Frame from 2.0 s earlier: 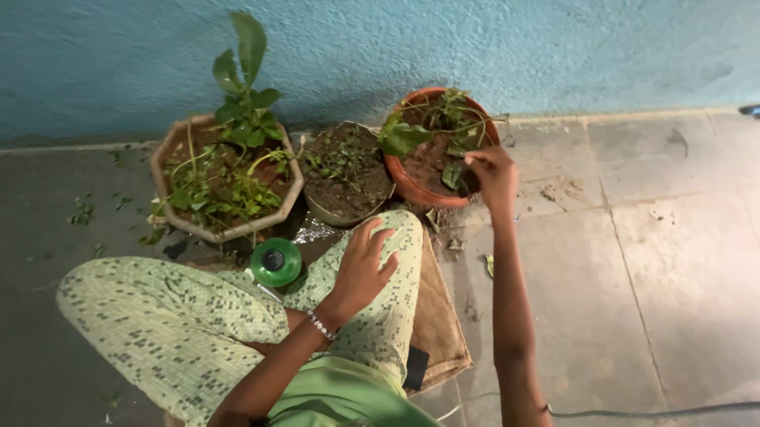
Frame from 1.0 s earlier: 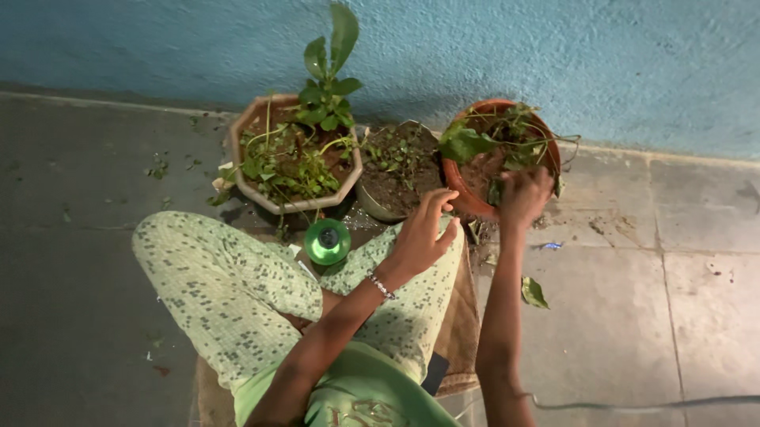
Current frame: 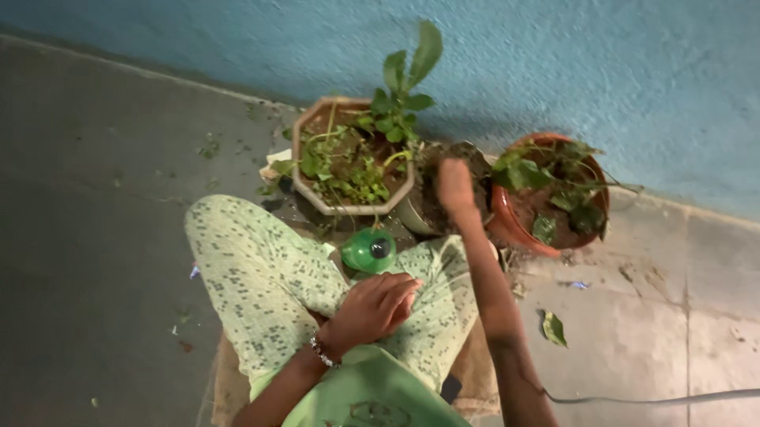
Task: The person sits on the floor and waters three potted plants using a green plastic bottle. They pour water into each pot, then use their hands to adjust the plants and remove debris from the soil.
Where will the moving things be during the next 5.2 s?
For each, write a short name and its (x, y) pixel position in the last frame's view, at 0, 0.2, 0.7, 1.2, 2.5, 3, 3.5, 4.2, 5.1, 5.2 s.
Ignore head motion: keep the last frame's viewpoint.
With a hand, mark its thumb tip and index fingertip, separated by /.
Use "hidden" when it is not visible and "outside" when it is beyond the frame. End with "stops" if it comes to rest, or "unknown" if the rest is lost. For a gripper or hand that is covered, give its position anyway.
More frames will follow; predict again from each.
thin trailing leafy plant: (338, 168) (338, 168) (338, 168) (343, 173) (356, 160) (328, 158) (328, 158) (326, 150) (332, 157) (332, 157)
left hand: (408, 297)/(415, 278) (397, 284)/(400, 261) (339, 116)/(343, 105) (340, 135)/(346, 104) (347, 133)/(349, 110) (266, 211)/(247, 192) (284, 155)/(276, 144) (299, 131)/(296, 116) (274, 190)/(248, 157) (274, 188)/(240, 152)
right hand: (440, 162)/(438, 154) (457, 129)/(455, 122) (456, 134)/(452, 128) (351, 141)/(349, 118) (382, 117)/(381, 108) (426, 161)/(432, 147) (458, 141)/(473, 139) (314, 145)/(319, 130) (389, 269)/(415, 235) (363, 284)/(405, 237)

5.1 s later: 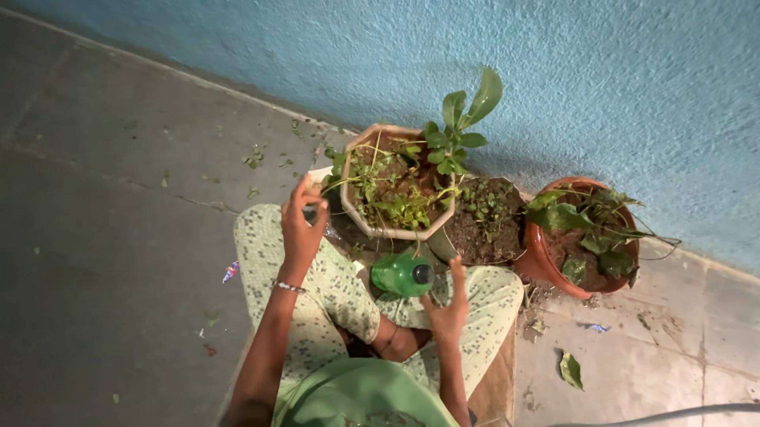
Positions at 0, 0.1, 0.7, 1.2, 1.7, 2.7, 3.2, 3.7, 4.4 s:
green plastic bottle: (401, 275) (401, 275) (436, 266) (517, 213) (530, 217) (532, 217) (565, 248) (596, 253) (610, 255)
left hand: (324, 205)/(305, 174) (324, 204)/(301, 169) (328, 202)/(292, 163) (333, 201)/(312, 169) (332, 201)/(311, 171) (332, 204)/(313, 172) (332, 206)/(312, 171) (334, 205)/(315, 171) (335, 208)/(308, 173)
right hand: (422, 292)/(453, 263) (395, 305)/(440, 263) (407, 276)/(457, 262) (510, 228)/(555, 192) (510, 227)/(532, 178) (533, 221)/(519, 178) (541, 261)/(575, 213) (570, 262)/(611, 223) (581, 262)/(620, 221)

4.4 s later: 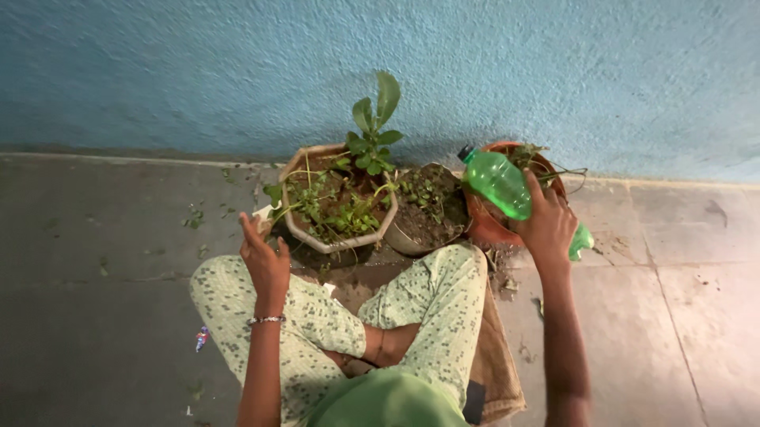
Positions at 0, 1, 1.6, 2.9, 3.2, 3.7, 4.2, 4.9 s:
green plastic bottle: (524, 202) (534, 226) (637, 238) (609, 258) (528, 257) (394, 269) (370, 286) (369, 279)
left hand: (280, 240)/(241, 214) (275, 239)/(231, 216) (277, 235)/(271, 224) (277, 235)/(272, 226) (281, 234)/(276, 226) (278, 236)/(251, 214) (277, 238)/(248, 217) (275, 204)/(257, 192)
right hand: (511, 216)/(527, 171) (525, 246)/(531, 194) (617, 257)/(637, 201) (594, 273)/(601, 224) (512, 278)/(542, 237) (367, 282)/(389, 258) (353, 312)/(371, 270) (467, 195)/(467, 190)

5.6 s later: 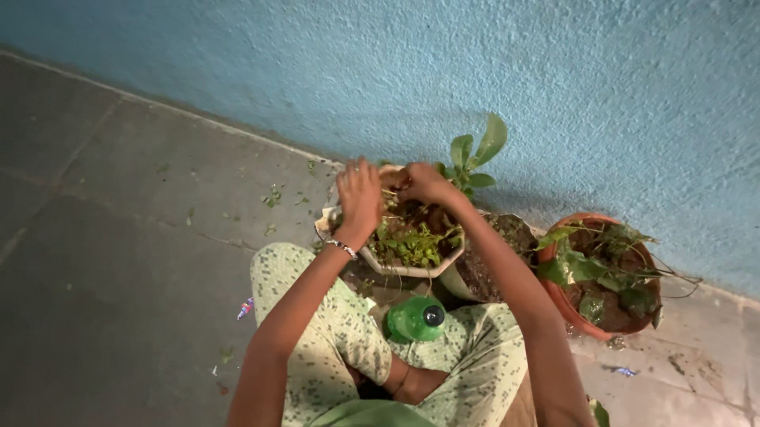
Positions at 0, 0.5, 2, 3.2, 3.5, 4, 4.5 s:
thin trailing leafy plant: (394, 219) (384, 223) (401, 224) (412, 233) stops
left hand: (371, 189)/(369, 165) (359, 199)/(346, 195) (395, 213)/(391, 201) (424, 189)/(429, 171) (440, 193)/(441, 161) (464, 191)/(462, 182) (443, 191)/(443, 182)
right hand: (402, 198)/(398, 186) (377, 213)/(368, 202) (488, 239)/(496, 235) (483, 198)/(499, 188) (466, 182)/(470, 168) (463, 211)/(468, 194) (453, 207)/(455, 197)

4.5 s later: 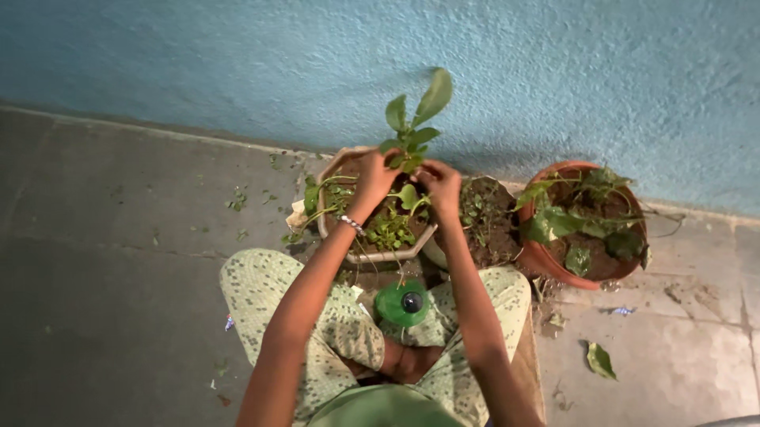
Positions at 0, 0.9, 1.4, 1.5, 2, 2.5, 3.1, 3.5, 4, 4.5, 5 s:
thin trailing leafy plant: (380, 217) (380, 217) (369, 212) (365, 211) (353, 197) (353, 197) (347, 193) (350, 202) (357, 197) stops
left hand: (405, 161)/(403, 151) (378, 194)/(375, 163) (377, 222)/(369, 190) (376, 229)/(363, 191) (328, 224)/(341, 205) (322, 224)/(335, 203) (348, 214)/(343, 204) (338, 213)/(334, 199) (341, 207)/(338, 200) (344, 202)/(341, 197) (347, 210)/(341, 204)
right hand: (421, 175)/(421, 164) (437, 194)/(442, 177) (392, 211)/(396, 203) (389, 212)/(394, 199) (386, 178)/(388, 169) (379, 178)/(372, 173) (363, 222)/(343, 197) (377, 203)/(369, 198) (391, 193)/(385, 186) stops

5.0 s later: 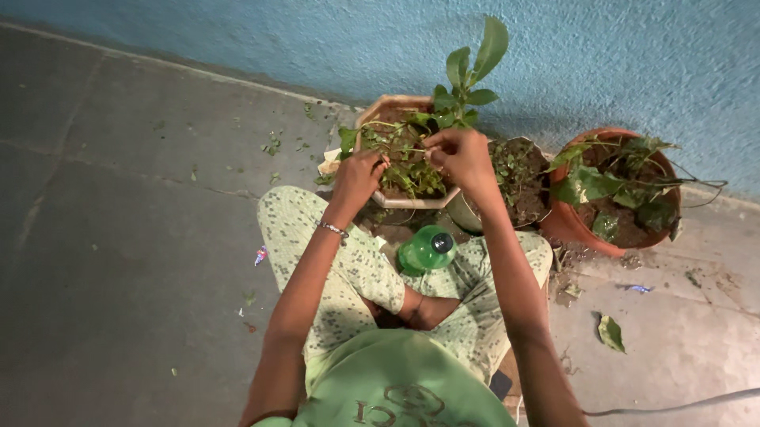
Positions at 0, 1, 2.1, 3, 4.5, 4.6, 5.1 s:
left hand: (384, 168)/(378, 162) (382, 173)/(381, 163) (388, 166)/(382, 163) (477, 189)/(484, 164) (475, 204)/(479, 179) (488, 206)/(495, 184) (457, 212)/(474, 195)
right hand: (431, 153)/(428, 143) (429, 156)/(427, 147) (428, 155)/(425, 145) (534, 203)/(540, 198) (545, 219)/(550, 215) (564, 224)/(569, 219) (593, 201)/(604, 192)

